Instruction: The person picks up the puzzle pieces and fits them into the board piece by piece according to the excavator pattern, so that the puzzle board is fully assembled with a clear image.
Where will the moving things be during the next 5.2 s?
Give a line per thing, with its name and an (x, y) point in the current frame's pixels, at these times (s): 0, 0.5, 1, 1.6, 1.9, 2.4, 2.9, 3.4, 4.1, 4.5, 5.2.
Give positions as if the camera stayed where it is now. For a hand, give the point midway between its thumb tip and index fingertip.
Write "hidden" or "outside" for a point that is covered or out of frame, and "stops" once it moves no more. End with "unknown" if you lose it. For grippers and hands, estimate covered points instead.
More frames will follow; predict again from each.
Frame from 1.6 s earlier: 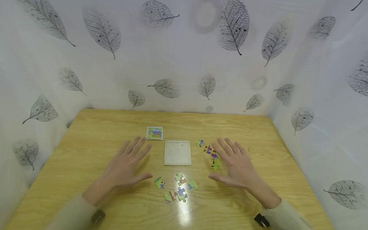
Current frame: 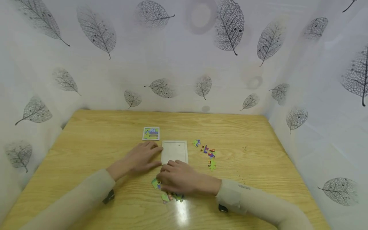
green corner puzzle piece with dark spot: (156, 183) (156, 183) (160, 186) (171, 163) (173, 152) (168, 146) stops
right hand: (159, 183) (157, 184) (163, 187) (174, 162) (175, 150) (169, 144) (168, 145) (167, 147) (173, 156) (177, 182) (179, 195)

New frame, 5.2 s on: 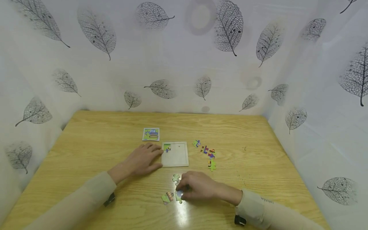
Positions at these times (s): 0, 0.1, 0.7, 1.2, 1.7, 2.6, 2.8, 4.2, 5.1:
blue and green edge puzzle piece: (179, 195) (179, 195) (181, 195) (180, 195) (179, 186) (176, 148) stops
right hand: (179, 195) (179, 196) (181, 196) (182, 195) (183, 185) (178, 147) (176, 145) (175, 148) (181, 150)

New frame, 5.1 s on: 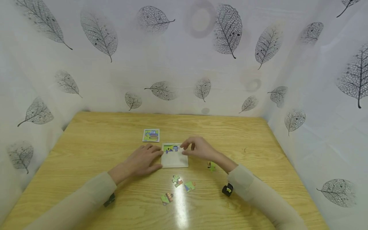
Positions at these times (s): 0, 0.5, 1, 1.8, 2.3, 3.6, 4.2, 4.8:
right hand: (181, 151) (194, 154) (205, 159) (208, 155) (199, 144) (197, 142) stops

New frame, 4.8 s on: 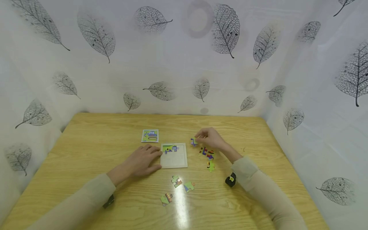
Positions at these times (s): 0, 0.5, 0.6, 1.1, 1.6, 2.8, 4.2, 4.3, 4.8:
green and blue corner puzzle piece: (194, 142) (183, 146) (182, 147) stops
right hand: (195, 140) (185, 144) (184, 145) (181, 146) (180, 148) (182, 154) (177, 179) stops

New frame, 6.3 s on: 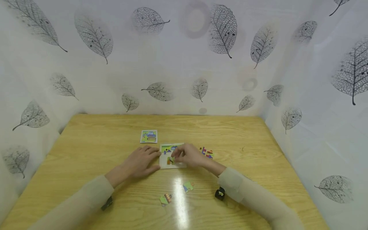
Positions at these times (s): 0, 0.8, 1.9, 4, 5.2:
green and orange puzzle piece: (171, 160) (165, 155) stops
right hand: (172, 160) (166, 154) (166, 157) (203, 150) (213, 155)

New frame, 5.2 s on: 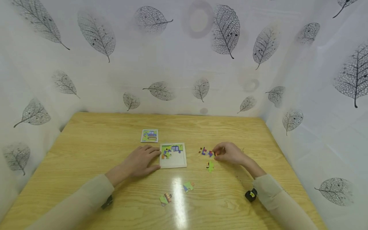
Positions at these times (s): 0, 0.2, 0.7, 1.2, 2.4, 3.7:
blue and red puzzle piece: (212, 153) (214, 153) (215, 153) (216, 154) (200, 148) (174, 154)
right hand: (214, 156) (215, 157) (215, 155) (215, 156) (200, 146) (174, 154)

